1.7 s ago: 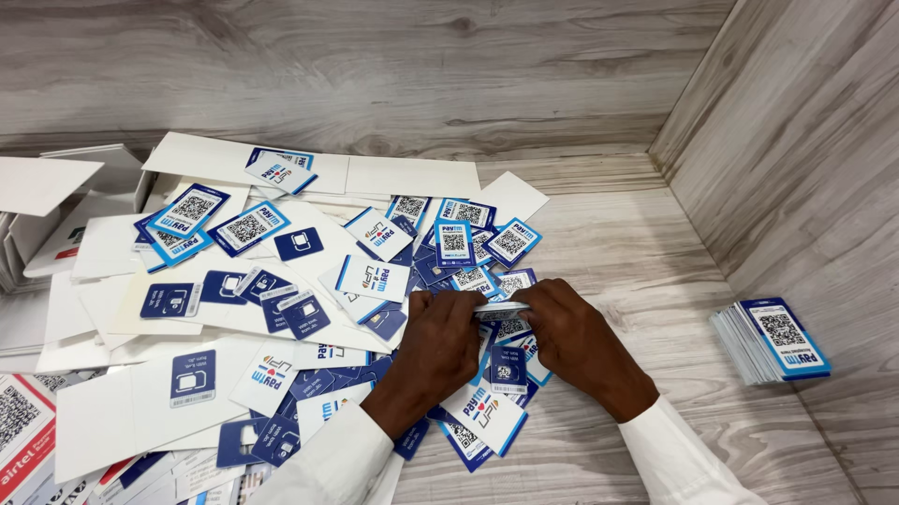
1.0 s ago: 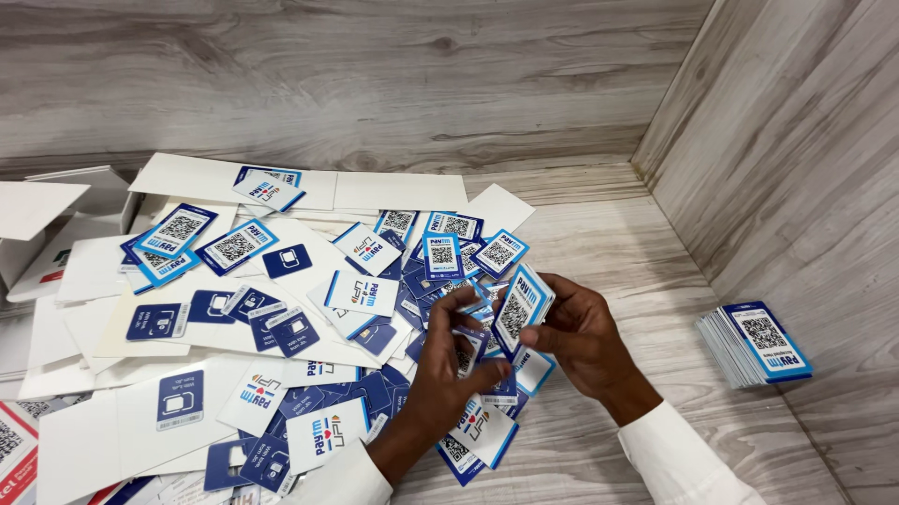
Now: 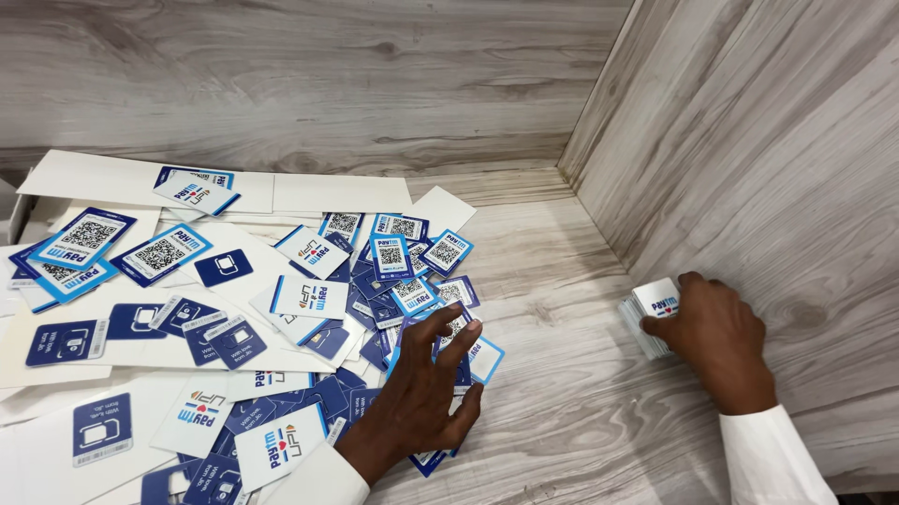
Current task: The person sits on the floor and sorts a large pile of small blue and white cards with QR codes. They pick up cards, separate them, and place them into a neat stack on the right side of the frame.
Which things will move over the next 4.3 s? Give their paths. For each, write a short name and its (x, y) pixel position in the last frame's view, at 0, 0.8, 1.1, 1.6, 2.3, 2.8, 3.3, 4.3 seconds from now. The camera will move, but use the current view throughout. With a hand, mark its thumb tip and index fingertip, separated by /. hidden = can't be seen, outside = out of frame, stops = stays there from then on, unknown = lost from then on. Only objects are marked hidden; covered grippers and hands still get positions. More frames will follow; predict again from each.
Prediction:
small bunch of Paytm QR cards: (660, 300) hidden hidden hidden (687, 317) stops
bunch of blue and white Paytm QR cards: hidden hidden hidden hidden hidden (414, 267) (421, 290) (426, 251)
left hand: (476, 389)/(475, 325) (472, 392)/(466, 333) (468, 393)/(465, 334) (470, 398)/(471, 337) (410, 308)/(378, 233) (441, 297)/(436, 257) (424, 322)/(398, 265) (423, 243)/(385, 225)
right hand: (644, 327)/(679, 292) (681, 385)/(634, 268) (684, 362)/(625, 278) (678, 390)/(613, 278) (450, 329)/(471, 295) (427, 377)/(451, 309) (429, 391)/(458, 288) (477, 336)/(533, 257)

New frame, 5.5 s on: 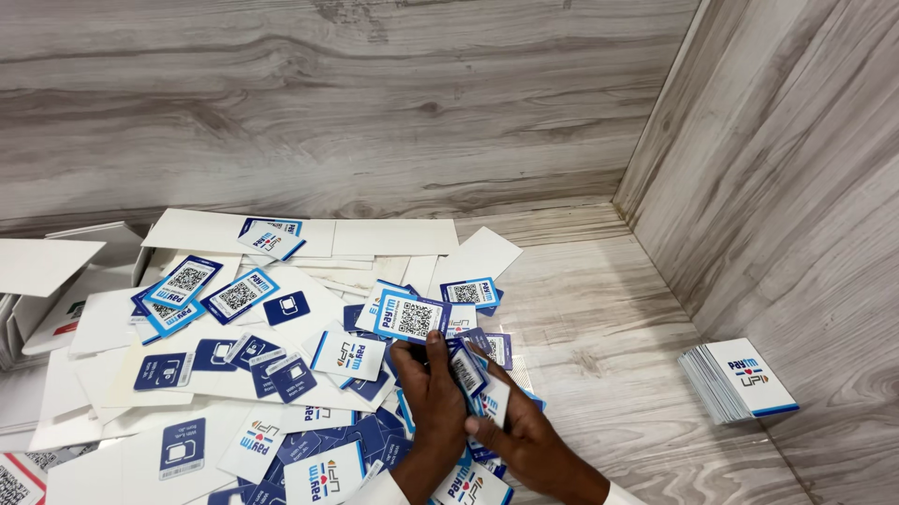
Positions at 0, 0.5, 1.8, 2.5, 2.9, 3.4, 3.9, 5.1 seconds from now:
bunch of blue and white Paytm QR cards: (452, 358) (491, 348) (514, 341) (506, 341) (500, 342) (505, 350) (519, 345) (530, 385)
left hand: (432, 336)/(433, 340) (454, 350)/(454, 350) (472, 349)/(467, 325) (470, 345)/(463, 326) (459, 344)/(457, 322) (474, 350)/(470, 327) (489, 352)/(481, 328) (529, 446)/(529, 355)
right hand: (471, 420)/(476, 360) (512, 364)/(514, 338) (533, 360)/(538, 344) (522, 362)/(523, 344) (526, 357)/(526, 334) (525, 361)/(522, 335) (534, 347)/(525, 336) (510, 410)/(507, 381)

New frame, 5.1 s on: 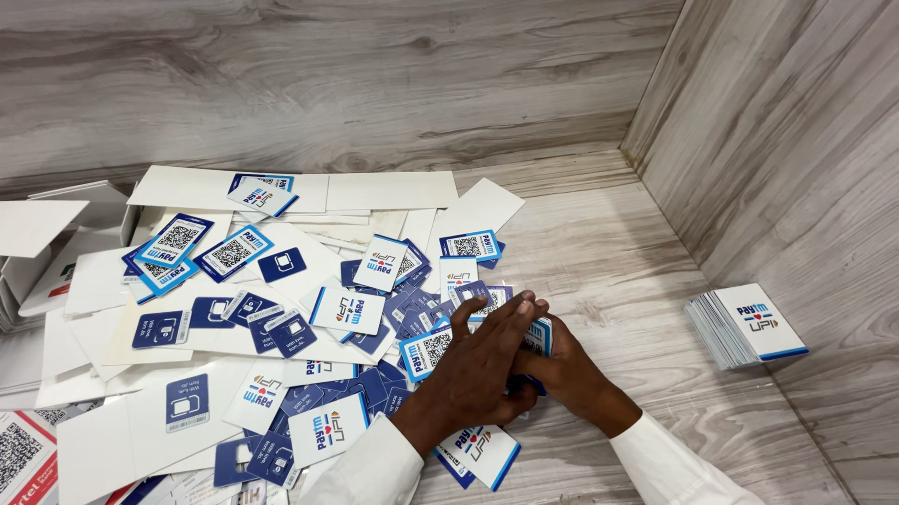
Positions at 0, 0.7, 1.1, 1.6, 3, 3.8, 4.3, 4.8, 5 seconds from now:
bunch of blue and white Paytm QR cards: (531, 334) (545, 337) (549, 344) (521, 322) (537, 354) (740, 307) (739, 305) (767, 327) (767, 327)
left hand: (530, 393)/(531, 303) (539, 379)/(545, 328) (532, 365)/(545, 325) (500, 317)/(503, 299) (533, 401)/(530, 312) (546, 391)/(513, 286) (537, 385)/(512, 291) (499, 332)/(476, 270) (466, 296)/(431, 247)
right hand: (510, 359)/(507, 331) (513, 350)/(511, 314) (530, 376)/(512, 324) (518, 356)/(520, 284) (543, 366)/(525, 348) (716, 345)/(771, 335) (718, 336)/(754, 329) (525, 325)/(539, 304) (497, 299)/(505, 279)

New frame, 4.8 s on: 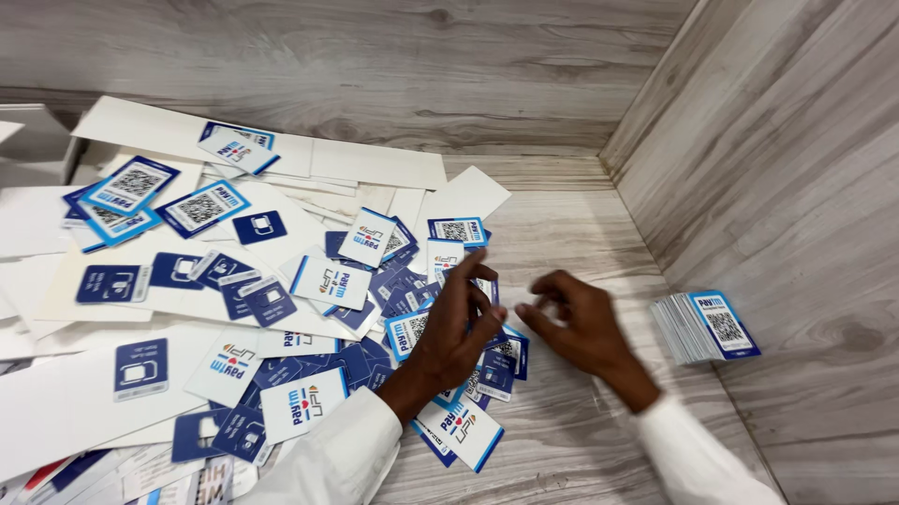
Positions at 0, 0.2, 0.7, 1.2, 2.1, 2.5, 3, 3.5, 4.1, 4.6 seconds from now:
thick bunch of Paytm QR cards: hidden hidden (408, 288) (412, 298) (447, 285) (431, 285) (503, 321) stops
few overlapping Paytm QR cards: (124, 198) (124, 198) (124, 198) (124, 198) (124, 198) (124, 198) (124, 198) (147, 197) (142, 197) (58, 188)
blue Paytm QR card: (202, 208) (202, 208) (202, 208) (202, 208) (202, 208) (202, 208) (202, 208) (228, 219) (188, 198) (113, 211)
long white backing sheet: hidden hidden hidden hidden hidden hidden hidden hidden (74, 242) (111, 265)
left hand: (504, 313)/(482, 252) (472, 276)/(439, 225) (447, 344)/(418, 253) (412, 278)/(392, 223) (433, 286)/(398, 234) (417, 278)/(381, 231) (488, 313)/(471, 263) (249, 238)/(166, 171) (184, 218)/(114, 170) (96, 220)/(21, 168)
right hand: (520, 310)/(534, 291) (493, 284)/(501, 265) (473, 388)/(475, 276) (474, 378)/(473, 288) (500, 303)/(488, 296) (505, 299)/(500, 298) (505, 305)/(477, 306) (491, 317)/(479, 272) stops

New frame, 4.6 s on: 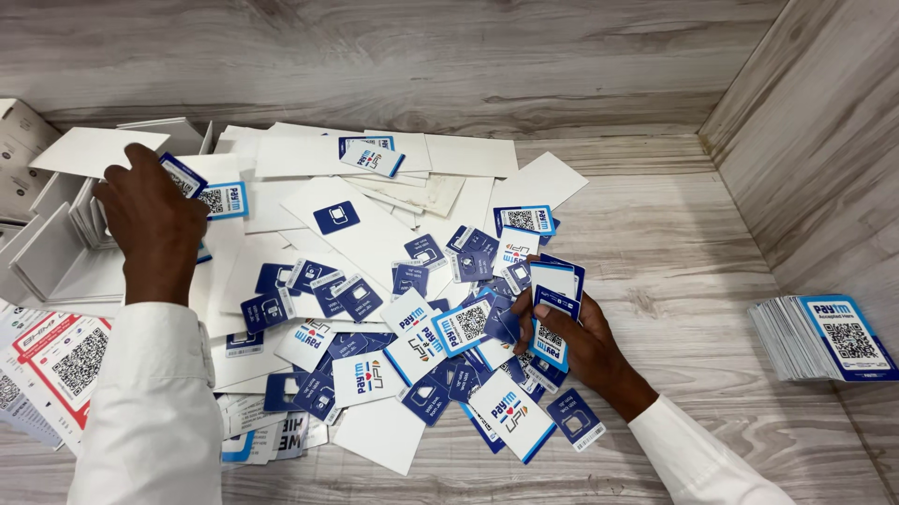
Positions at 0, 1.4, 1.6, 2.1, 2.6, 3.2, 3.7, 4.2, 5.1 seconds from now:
thick bunch of Paytm QR cards: (555, 311) (550, 324) (544, 334) (534, 322) (528, 314) (546, 313) (550, 281) (540, 296) (547, 295)
pair of Paytm UPI and QR cards: (371, 156) (371, 156) (371, 156) (371, 156) (371, 156) (371, 156) (371, 156) (365, 152) (501, 235)
left hand: (204, 208)/(150, 167) (561, 402)/(535, 278) (553, 389)/(544, 282) (552, 379)/(518, 261) (541, 373)/(509, 249) (562, 377)/(531, 241) (471, 231)/(438, 167) (372, 178)/(356, 137) (494, 251)/(488, 218)
right hand: (540, 309)/(528, 263) (565, 337)/(534, 313) (564, 335)/(524, 309) (581, 332)/(516, 319) (554, 300)/(516, 305) (581, 296)/(541, 286) (532, 269)/(538, 236) (529, 283)/(519, 257) (531, 305)/(527, 266)

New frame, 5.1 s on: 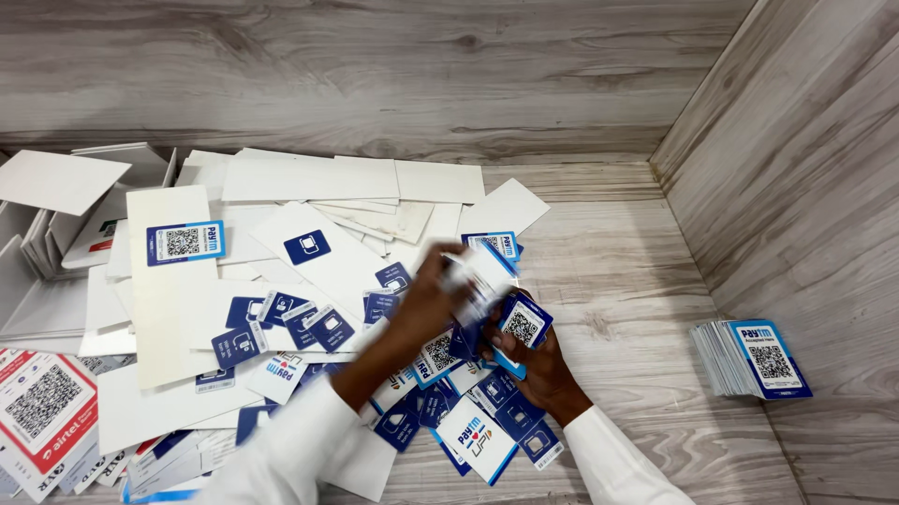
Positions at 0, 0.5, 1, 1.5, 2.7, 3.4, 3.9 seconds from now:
thick bunch of Paytm QR cards: (520, 330) (534, 317) (550, 329) (543, 336) (525, 343) (530, 333) (536, 331)
white Paytm UPI cards: (387, 367) (387, 367) (387, 367) (394, 372) (465, 320) (482, 317) hidden
left hand: (470, 287)/(464, 254) (515, 365)/(506, 300) (317, 329)/(263, 283) (411, 407)/(398, 327) (476, 334)/(469, 306) (482, 326)/(468, 284) (456, 312)/(441, 279)
right hand: (505, 340)/(501, 301) (522, 323)/(508, 299) (545, 303)/(555, 301) (533, 315)/(549, 309) (502, 342)/(514, 308) (520, 345)/(507, 289) (524, 317)/(525, 274)

